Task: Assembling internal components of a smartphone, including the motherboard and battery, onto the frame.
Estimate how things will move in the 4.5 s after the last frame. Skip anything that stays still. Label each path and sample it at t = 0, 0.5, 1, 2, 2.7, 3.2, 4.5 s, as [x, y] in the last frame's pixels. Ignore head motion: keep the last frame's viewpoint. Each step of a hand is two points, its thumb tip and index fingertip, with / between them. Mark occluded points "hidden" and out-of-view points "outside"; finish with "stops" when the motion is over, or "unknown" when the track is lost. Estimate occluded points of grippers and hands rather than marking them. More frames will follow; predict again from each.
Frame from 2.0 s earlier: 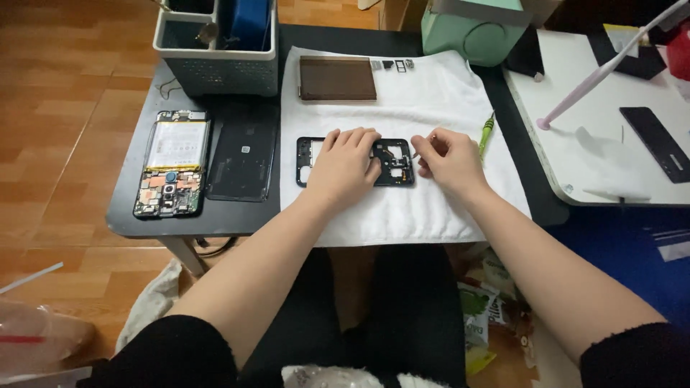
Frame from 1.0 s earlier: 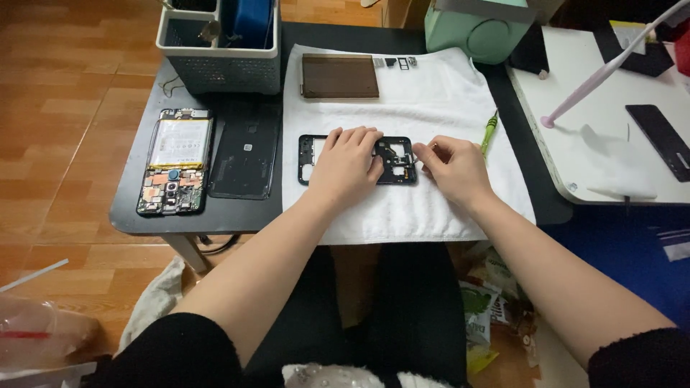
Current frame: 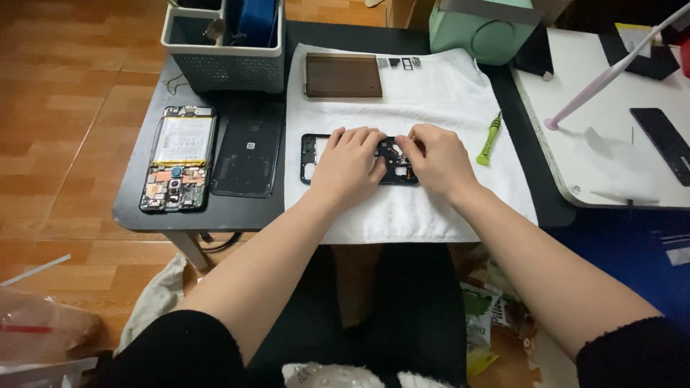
right hand: [397, 135]/[412, 154] [400, 139]/[414, 153] [406, 142]/[420, 157] [405, 142]/[415, 163] [406, 143]/[420, 163] [402, 147]/[421, 165] [434, 176]/[433, 159]

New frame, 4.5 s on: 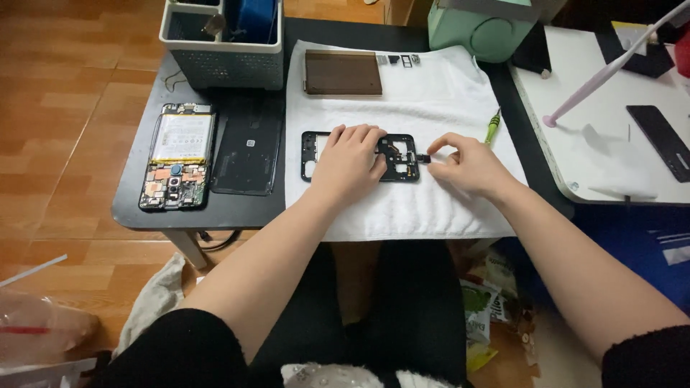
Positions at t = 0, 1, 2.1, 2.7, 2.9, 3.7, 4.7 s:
small black phone component: [424, 158] [438, 155] [434, 141] [436, 75] [430, 65] [427, 61] [427, 58]
left hand: [380, 159]/[384, 136] [380, 159]/[384, 135] [379, 159]/[383, 136] [384, 147]/[383, 139] [378, 143]/[379, 141] stops
right hand: [435, 173]/[434, 156] [450, 161]/[450, 156] [445, 152]/[445, 154] [453, 83]/[446, 83] [441, 73]/[443, 70] [436, 69]/[438, 67] [448, 132]/[432, 122]

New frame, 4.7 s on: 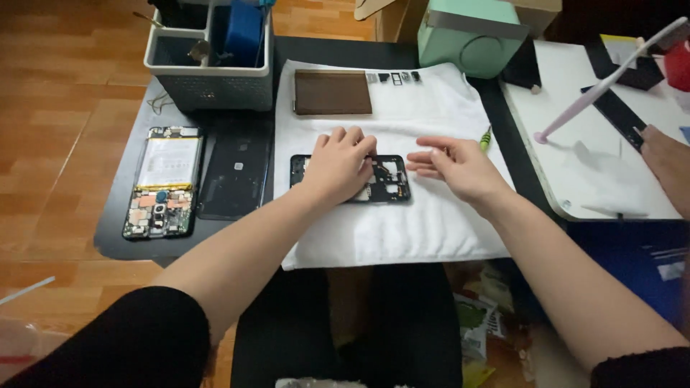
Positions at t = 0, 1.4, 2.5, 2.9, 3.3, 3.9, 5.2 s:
left hand: [367, 164]/[368, 157] [374, 184]/[377, 171] [373, 184]/[376, 169] stops
right hand: [435, 154]/[420, 142] [405, 166]/[411, 169] [392, 161]/[412, 177] [393, 159]/[408, 174] [393, 159]/[408, 175] [392, 162]/[402, 173] [390, 164]/[401, 169]

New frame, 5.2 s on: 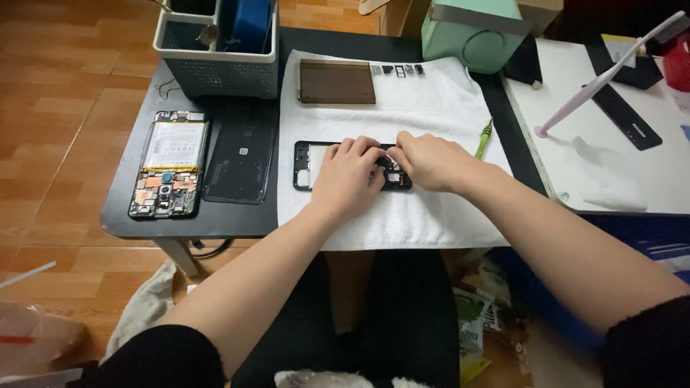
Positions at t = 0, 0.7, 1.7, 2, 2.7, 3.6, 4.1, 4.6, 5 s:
left hand: [375, 174]/[381, 159] [376, 174]/[382, 160] [376, 172]/[381, 160] [376, 173]/[381, 160] [375, 172]/[381, 159] [377, 172]/[382, 159] [378, 173]/[380, 162] [377, 173]/[381, 160] [385, 175]/[394, 164]
right hand: [397, 152]/[407, 158] [395, 148]/[404, 156] [405, 155]/[400, 143] [397, 149]/[398, 141] [404, 163]/[397, 148] [402, 167]/[401, 151] [396, 169]/[393, 147] [396, 154]/[395, 141] [385, 94]/[388, 83]

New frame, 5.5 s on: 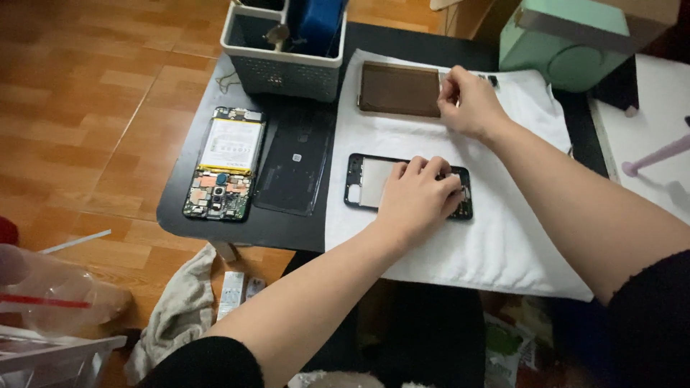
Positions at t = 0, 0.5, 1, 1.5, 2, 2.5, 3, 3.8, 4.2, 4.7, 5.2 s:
tiny pale phone part: hidden [462, 166] [473, 171] [478, 179] [468, 187] [457, 196] [455, 198] [456, 197] [452, 194] [450, 199] [451, 192]
left hand: [459, 191]/[452, 189] [453, 171]/[453, 170] [462, 178]/[467, 173] [467, 190]/[477, 175] [461, 193]/[470, 181] [450, 200]/[458, 193] [445, 201]/[453, 196] [447, 193]/[453, 191] [444, 189]/[452, 189] [445, 191]/[452, 193] [446, 192]/[456, 184]
right hand: [444, 101]/[445, 99] [468, 168]/[466, 162] [476, 177]/[472, 166] [480, 184]/[483, 180] [466, 188]/[473, 190] [456, 200]/[459, 200] [457, 202]/[458, 201] [460, 200]/[459, 196] [457, 200]/[455, 196] [455, 202]/[454, 201] [450, 198]/[452, 199]

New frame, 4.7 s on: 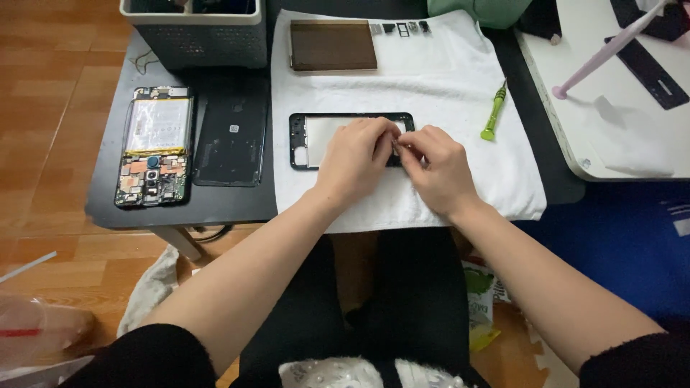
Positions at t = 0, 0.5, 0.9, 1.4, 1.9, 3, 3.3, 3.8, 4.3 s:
tiny pale phone part: [396, 143] [395, 136] [419, 107] [420, 120] [395, 128] [463, 60] [453, 50] [435, 32] [432, 31]
left hand: [389, 136]/[397, 137] [389, 136]/[398, 127] [402, 107]/[413, 96] [378, 111]/[387, 106] [381, 116]/[385, 114] [399, 94]/[404, 85] [418, 73]/[413, 64] [424, 68]/[410, 77] [415, 75]/[408, 77]
right hand: [401, 146]/[400, 145] [395, 144]/[398, 144] [418, 108]/[424, 106] [425, 126]/[421, 118] [401, 137]/[401, 128] [467, 66]/[467, 59] [455, 58]/[457, 50] [442, 37]/[438, 30] [439, 36]/[435, 29]

